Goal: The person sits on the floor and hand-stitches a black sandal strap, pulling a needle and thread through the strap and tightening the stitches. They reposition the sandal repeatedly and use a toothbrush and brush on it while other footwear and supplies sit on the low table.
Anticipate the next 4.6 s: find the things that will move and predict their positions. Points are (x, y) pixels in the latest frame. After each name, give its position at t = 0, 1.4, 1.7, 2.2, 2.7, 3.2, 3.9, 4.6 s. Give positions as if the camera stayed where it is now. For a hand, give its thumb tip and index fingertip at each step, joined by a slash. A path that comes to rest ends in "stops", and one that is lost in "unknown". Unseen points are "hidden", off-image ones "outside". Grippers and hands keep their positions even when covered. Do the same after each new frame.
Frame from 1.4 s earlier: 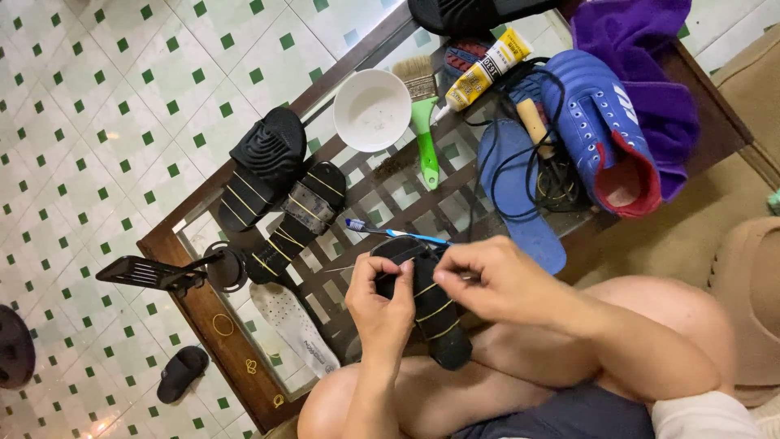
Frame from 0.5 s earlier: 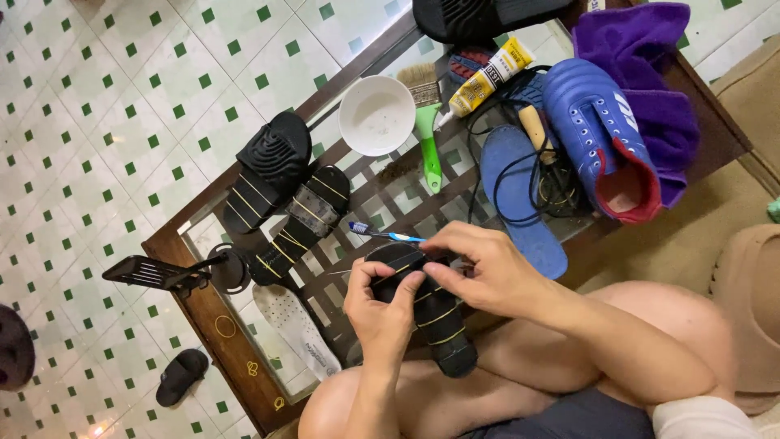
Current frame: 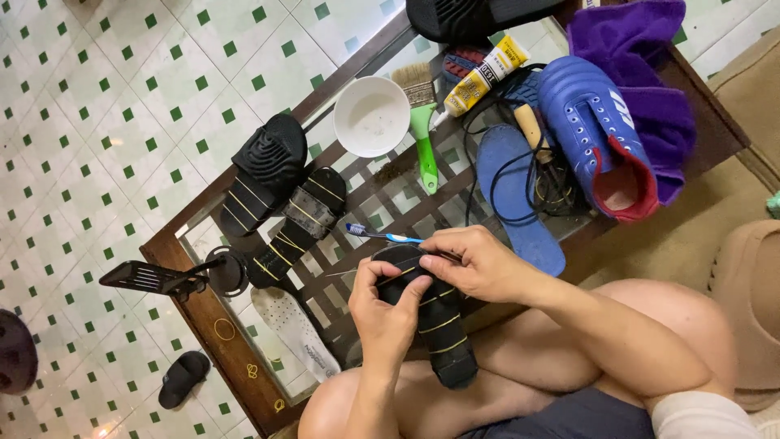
black sandal wrapped in yellow rubber bands: (434, 316) (435, 316) (437, 323) (432, 318) (427, 321) (432, 322) (432, 330) (441, 332)
metal tweezers: (448, 256) (462, 238) (473, 251) (439, 268) (442, 297) (445, 300) (447, 310) (450, 306)
left hand: (423, 280)/(398, 278) (421, 282)/(397, 274) (422, 290)/(395, 272) (423, 289)/(399, 275) (425, 291)/(405, 274) (426, 292)/(412, 273) (424, 297)/(415, 289) (425, 296)/(415, 282)
right hand: (429, 264)/(418, 261) (478, 244)/(465, 240) (518, 272)/(474, 241) (451, 272)/(447, 262) (440, 276)/(422, 262) (436, 270)/(427, 261) (437, 283)/(427, 271) (440, 279)/(433, 267)

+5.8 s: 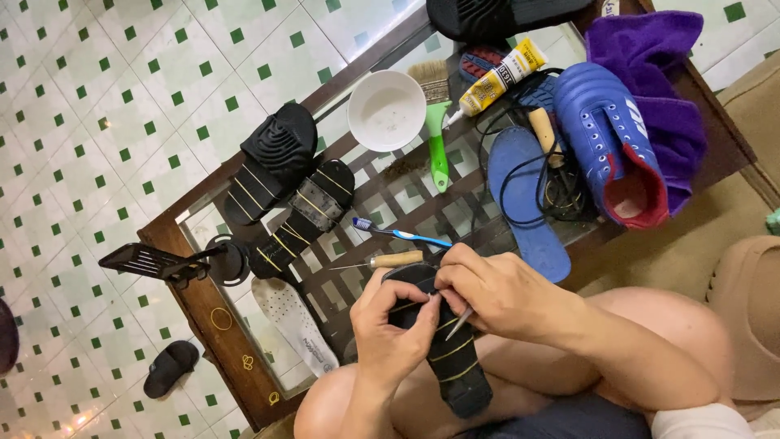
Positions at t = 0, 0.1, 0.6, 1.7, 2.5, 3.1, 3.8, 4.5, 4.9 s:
black sandal wrapped in yellow rubber bands: (447, 341) (444, 334) (448, 335) (439, 309) stops
metal tweezers: (464, 318) (472, 313) (448, 285) (450, 305) (450, 267) (442, 278) (447, 282) (444, 276) (445, 284)
left hand: (435, 301)/(424, 303) (434, 302)/(425, 304) (429, 296)/(418, 301) (415, 286)/(412, 281) (411, 284)/(411, 283) (411, 283)/(410, 282) (412, 287)/(412, 283) stops
right hand: (450, 291)/(445, 280) (454, 298)/(447, 281) (466, 287)/(452, 276) (450, 300)/(449, 286) (465, 268)/(457, 258) (450, 271)/(451, 266) (445, 287)/(444, 283) (457, 275)/(458, 270) (446, 290)/(456, 278)

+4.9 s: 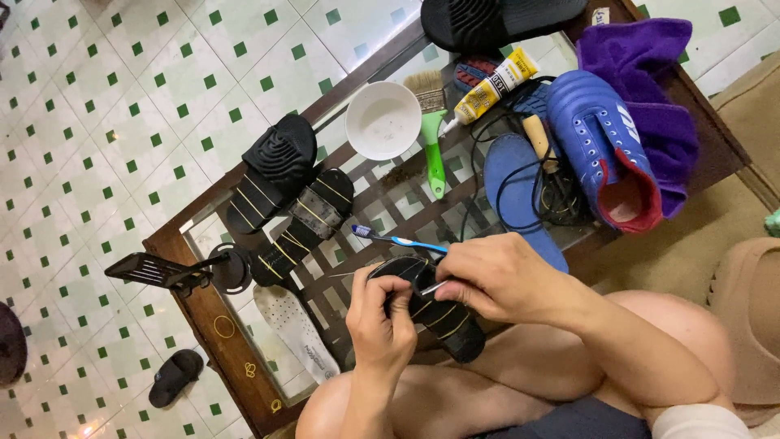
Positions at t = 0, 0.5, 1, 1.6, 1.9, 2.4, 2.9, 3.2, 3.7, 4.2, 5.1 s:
black sandal wrapped in yellow rubber bands: (436, 310) (425, 304) (423, 301) (429, 305) (426, 300) (422, 298) stops
metal tweezers: (440, 287) (447, 289) (456, 301) (459, 277) (461, 281) (458, 294) (455, 298) (448, 323) (456, 339) (438, 341) (450, 339)
left hand: (404, 293)/(404, 286) (400, 288)/(398, 284) (398, 289)/(398, 286) (408, 294)/(409, 290) (413, 293)/(411, 291) (420, 289)/(416, 285) (411, 287)/(408, 282) (407, 287)/(402, 285) (401, 292)/(399, 292) (405, 291)/(399, 290) (405, 286)/(403, 286)
right hand: (441, 293)/(451, 280) (434, 307)/(432, 290) (443, 297)/(447, 294) (434, 288)/(449, 302) (429, 283)/(448, 293) (432, 282)/(443, 285) (438, 294)/(433, 289) (430, 291)/(422, 280) (431, 295)/(422, 285) (426, 303)/(414, 283) (440, 313)/(415, 274)

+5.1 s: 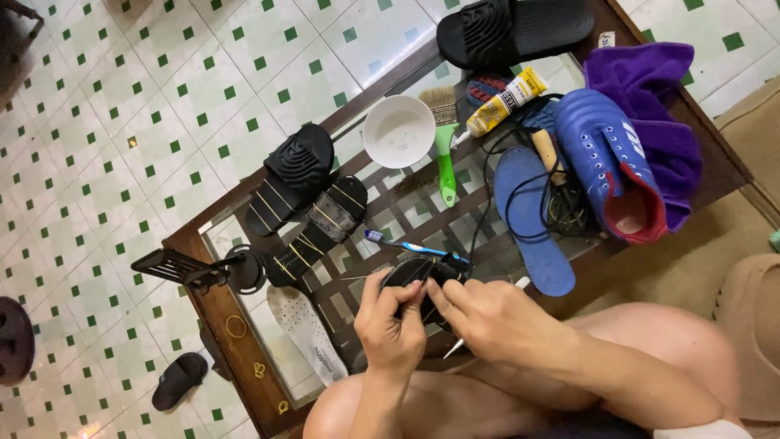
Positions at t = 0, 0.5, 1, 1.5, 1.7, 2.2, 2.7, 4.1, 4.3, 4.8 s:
black sandal wrapped in yellow rubber bands: (429, 301) (449, 315) (455, 351) stops
metal tweezers: (461, 343) (483, 300) (468, 282) (465, 288) (461, 290) (458, 289) (460, 289) (460, 287) (458, 287) (469, 277)
left hand: (417, 290)/(416, 289) (419, 294)/(415, 278) (433, 311)/(432, 279) (434, 317)/(441, 287) (434, 317)/(441, 284) (433, 316)/(438, 281) (435, 318)/(441, 283) (436, 314)/(439, 279) stops
right hand: (451, 318)/(428, 279) (465, 306)/(458, 274) (483, 283)/(467, 267) (475, 291)/(456, 262) (472, 290)/(453, 261) (489, 288)/(451, 266) (492, 290)/(456, 267) (471, 287)/(462, 269) (473, 290)/(464, 273) (480, 277)/(472, 262)

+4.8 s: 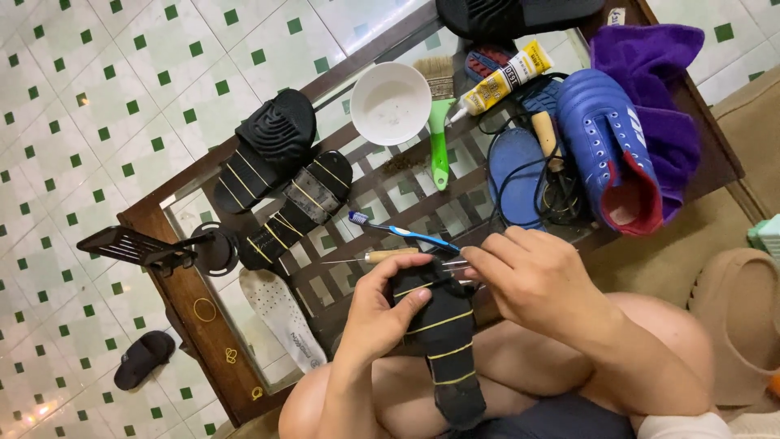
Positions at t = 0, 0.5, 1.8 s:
black sandal wrapped in yellow rubber bands: (442, 337) (444, 319) (454, 339)
metal tweezers: (461, 266) (448, 267) (470, 246)
left hand: (423, 299)/(429, 262) (425, 294)/(426, 253) (438, 303)/(446, 266)
right hand: (472, 266)/(464, 250) (463, 268)/(452, 251) (483, 238)/(480, 229)

